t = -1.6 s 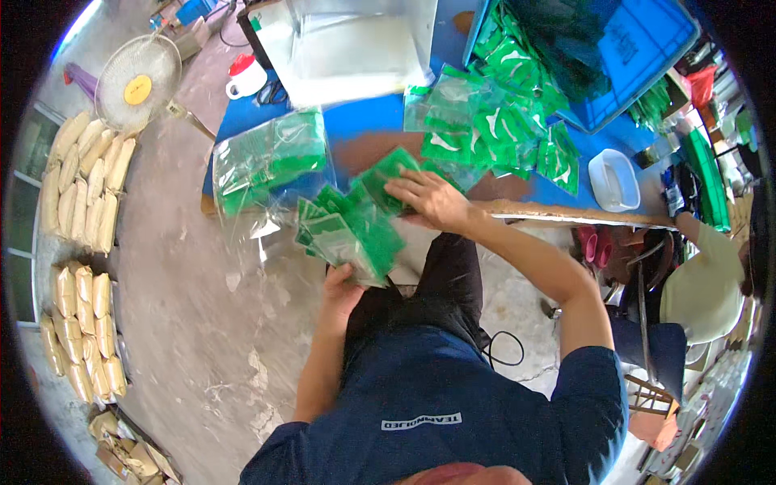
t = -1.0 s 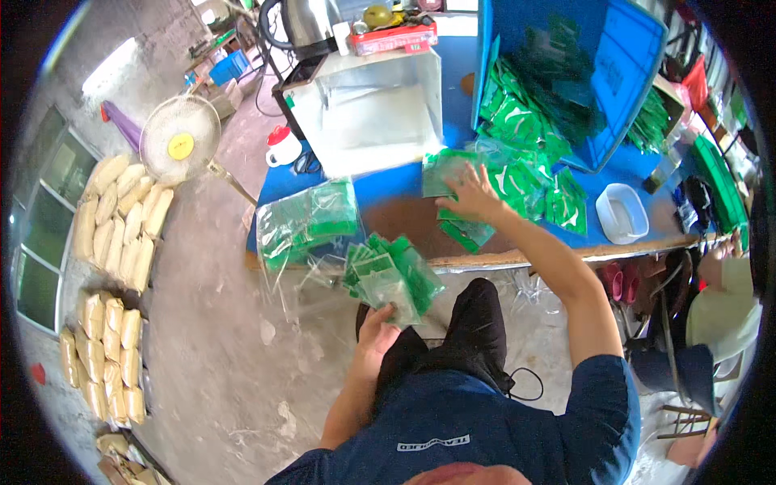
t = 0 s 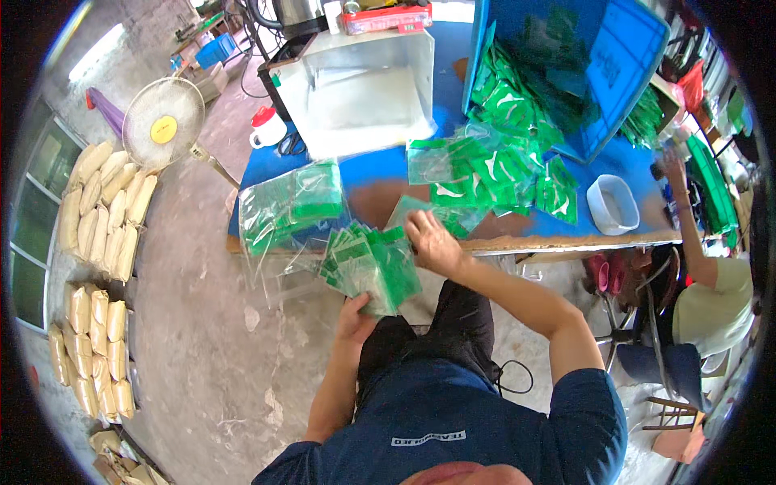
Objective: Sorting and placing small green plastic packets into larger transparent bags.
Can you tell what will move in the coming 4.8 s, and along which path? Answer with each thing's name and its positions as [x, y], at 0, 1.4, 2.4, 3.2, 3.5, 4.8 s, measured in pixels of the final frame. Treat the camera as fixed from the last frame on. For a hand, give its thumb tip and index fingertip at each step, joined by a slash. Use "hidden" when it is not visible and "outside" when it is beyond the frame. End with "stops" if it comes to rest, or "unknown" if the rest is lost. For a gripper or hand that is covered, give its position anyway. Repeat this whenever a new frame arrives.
stack of green plastic packets: [370, 267] [368, 283] [393, 262] [392, 188] [386, 192] [386, 196]
small green plastic packet: [433, 160] [431, 223] hidden hidden hidden hidden
left hand: [363, 293]/[373, 277] [358, 308]/[371, 283] [369, 287]/[385, 265] [398, 222]/[369, 175] [393, 221]/[356, 170] [400, 231]/[372, 176]
right hand: [410, 247]/[408, 224] [443, 242]/[444, 232] [468, 195]/[476, 190] [400, 229]/[421, 169] [394, 233]/[410, 167] [398, 231]/[407, 189]

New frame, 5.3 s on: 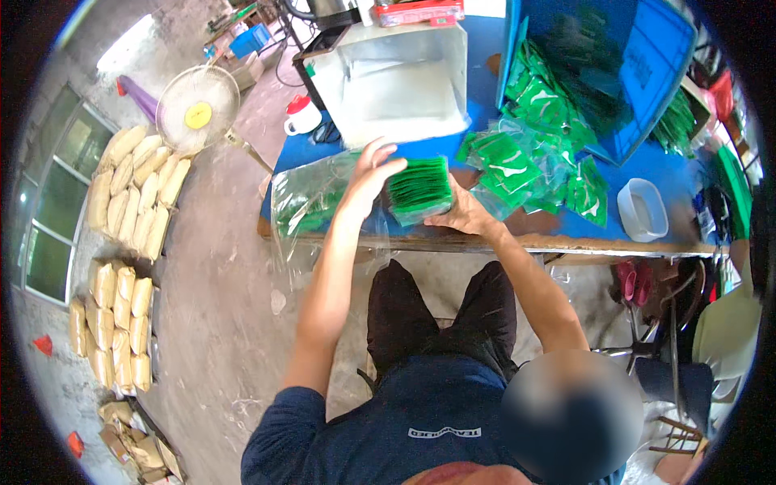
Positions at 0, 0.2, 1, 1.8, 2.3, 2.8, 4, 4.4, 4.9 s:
stack of green plastic packets: [420, 189] [416, 190] [421, 214] [438, 277] [433, 178] [446, 174] [390, 221] [409, 184] [382, 184]
large transparent bag of green packets: [318, 202] [318, 202] [318, 202] [318, 202] [318, 202] [326, 200] [343, 197] [382, 202] [360, 211]
left hand: [401, 163]/[387, 137] [379, 160]/[385, 143] [436, 249]/[427, 212] [412, 254]/[413, 225] [324, 260]/[303, 220] [338, 238]/[334, 231] [360, 204]/[357, 200] [436, 199]/[434, 195] [320, 185]/[332, 178]
right hand: [427, 224]/[434, 173] [426, 223]/[432, 172] [438, 260]/[444, 208] [446, 293]/[458, 234] [439, 197]/[479, 161] [458, 180]/[475, 151] [384, 219]/[416, 204] [402, 199]/[399, 186] [381, 181]/[393, 179]

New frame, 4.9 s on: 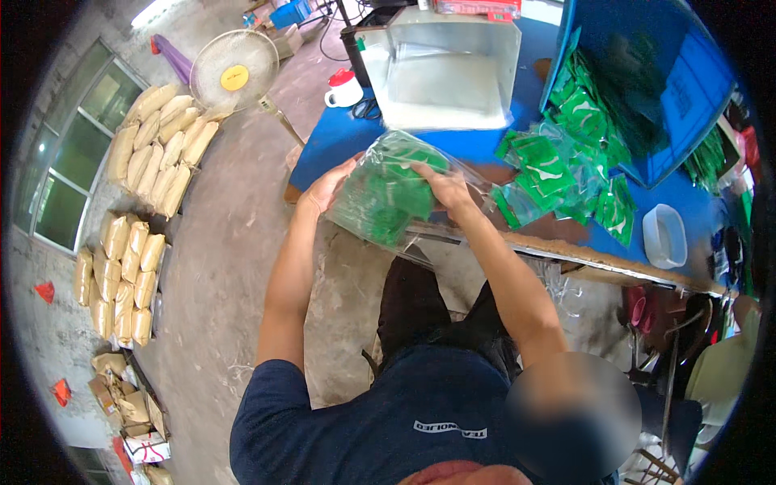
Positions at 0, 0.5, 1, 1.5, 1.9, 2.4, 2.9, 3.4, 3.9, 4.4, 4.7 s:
stack of green plastic packets: [416, 167] [428, 154] [432, 158] hidden hidden hidden hidden hidden hidden hidden hidden
large transparent bag of green packets: [390, 192] [414, 183] [419, 187] [427, 192] [451, 185] [439, 183] stops
left hand: [354, 160]/[366, 155] [372, 154]/[386, 149] [385, 161]/[390, 144] [400, 185]/[400, 143] [452, 187]/[469, 151] [401, 271]/[383, 255] [379, 274]/[368, 262] [409, 172]/[381, 148] [463, 151]/[457, 123] [463, 152]/[443, 131] [462, 160]/[440, 130]
right hand: [416, 165]/[427, 164] [436, 175]/[461, 158] [445, 201]/[466, 168] [432, 237]/[456, 191] [429, 258]/[430, 241] [409, 248]/[404, 231] [400, 280]/[399, 271] [552, 336]/[554, 335] [506, 315]/[503, 310] [462, 222]/[489, 194] [473, 217]/[495, 190]

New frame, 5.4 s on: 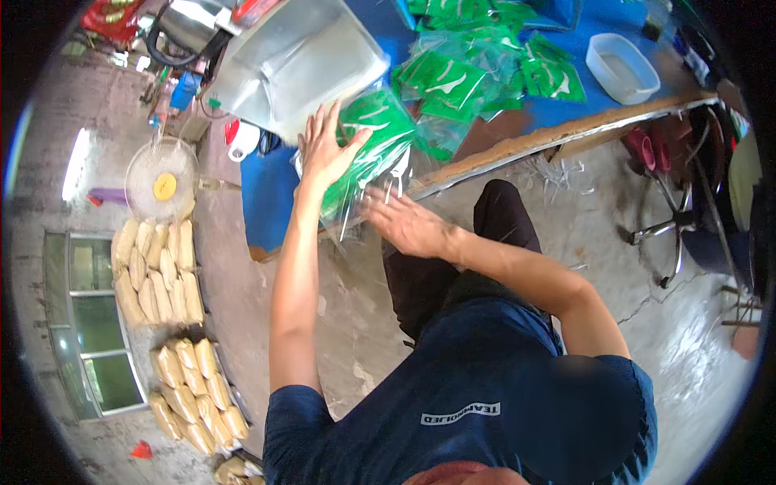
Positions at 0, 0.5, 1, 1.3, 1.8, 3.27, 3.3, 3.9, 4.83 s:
large transparent bag of green packets: [364, 153] [362, 155] [365, 150] [344, 145] [318, 143] [361, 190] [360, 192] [388, 202] [310, 253]
left hand: [370, 136]/[338, 106] [301, 237]/[300, 228] [343, 241]/[345, 236] [265, 193]/[266, 189] [211, 181]/[219, 174] [290, 234]/[289, 241] [282, 237]/[278, 242] [324, 236]/[326, 240] [337, 277]/[352, 264]
right hand: [381, 229]/[371, 210] [486, 173]/[475, 160] [459, 170]/[450, 166] [377, 72]/[378, 70] [322, 41]/[329, 47] [406, 146]/[421, 144] [406, 142]/[419, 135] [370, 153]/[389, 110] [442, 225]/[440, 211]

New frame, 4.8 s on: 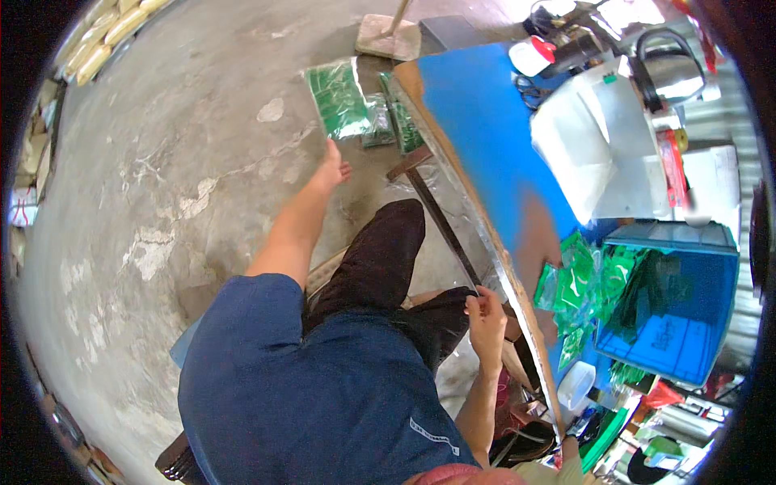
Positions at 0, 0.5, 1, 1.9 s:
left hand: [322, 143]/[337, 154] [335, 199]/[334, 202] [394, 227]/[398, 221] [473, 254]/[470, 243]
right hand: [469, 299]/[476, 289] [491, 313]/[501, 305] [551, 249]/[576, 257] [535, 244]/[556, 241]

